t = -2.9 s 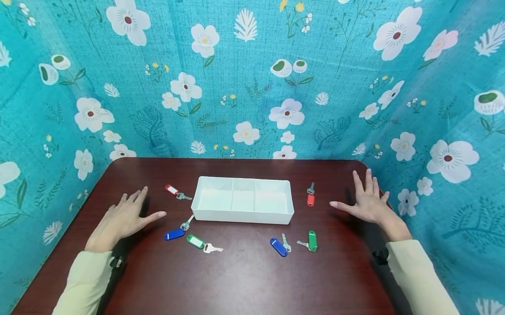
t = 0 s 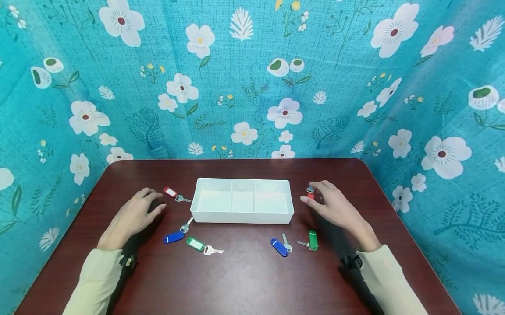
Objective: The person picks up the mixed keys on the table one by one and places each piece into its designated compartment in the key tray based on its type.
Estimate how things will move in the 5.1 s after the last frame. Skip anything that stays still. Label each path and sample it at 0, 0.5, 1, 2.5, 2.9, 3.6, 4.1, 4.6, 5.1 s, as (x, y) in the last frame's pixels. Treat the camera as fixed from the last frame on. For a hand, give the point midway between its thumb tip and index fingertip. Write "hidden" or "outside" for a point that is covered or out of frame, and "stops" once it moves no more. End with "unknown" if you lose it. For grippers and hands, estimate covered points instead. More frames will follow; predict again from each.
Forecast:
left hand: (166, 202) (165, 200) (167, 196) (177, 191) (179, 192) unknown
right hand: (312, 193) (303, 189) (296, 188) (288, 195) (286, 194) stops

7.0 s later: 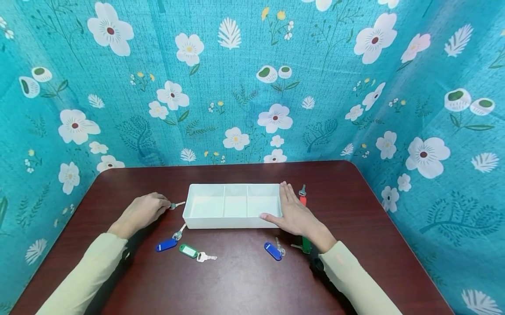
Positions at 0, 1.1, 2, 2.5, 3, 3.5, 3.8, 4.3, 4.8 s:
key with red tag: (173, 206) (170, 211) (171, 207) (172, 204) (175, 202) (177, 200) (177, 198) (187, 194) (196, 192)
left hand: (172, 208) (172, 204) (171, 204) (172, 201) (176, 199) (178, 196) (179, 195) (188, 189) (200, 187)

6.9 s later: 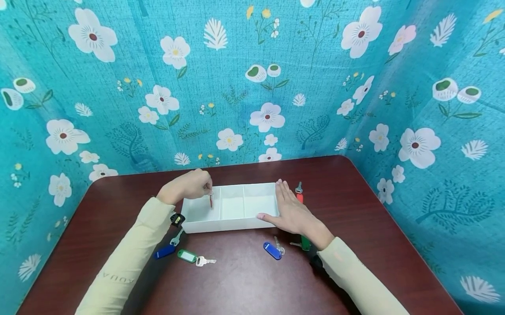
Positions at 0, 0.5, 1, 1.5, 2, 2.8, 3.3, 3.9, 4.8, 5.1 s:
key with red tag: (211, 199) (215, 200) (213, 201) (211, 201) (215, 210) stops
left hand: (214, 195) (216, 196) (217, 197) (213, 198) (215, 196) (213, 202) (213, 205) (203, 206) (187, 213) (186, 220)

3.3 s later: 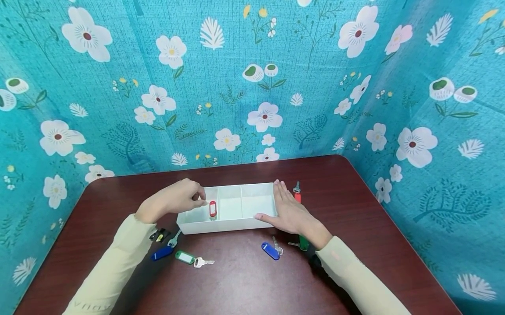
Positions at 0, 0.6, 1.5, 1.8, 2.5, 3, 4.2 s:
left hand: (210, 205) (200, 207) (185, 214) (183, 221) (178, 232) (177, 243) (178, 242)

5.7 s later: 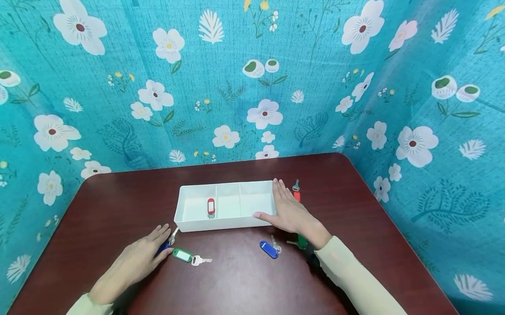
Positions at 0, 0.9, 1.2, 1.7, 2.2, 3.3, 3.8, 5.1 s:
key with blue tag: (167, 244) (170, 243) (169, 244) (170, 245) (168, 247) (163, 260) (163, 260) (176, 236)
left hand: (175, 241) (173, 244) (171, 246) (171, 248) (168, 253) (170, 250) (170, 248) (179, 229)

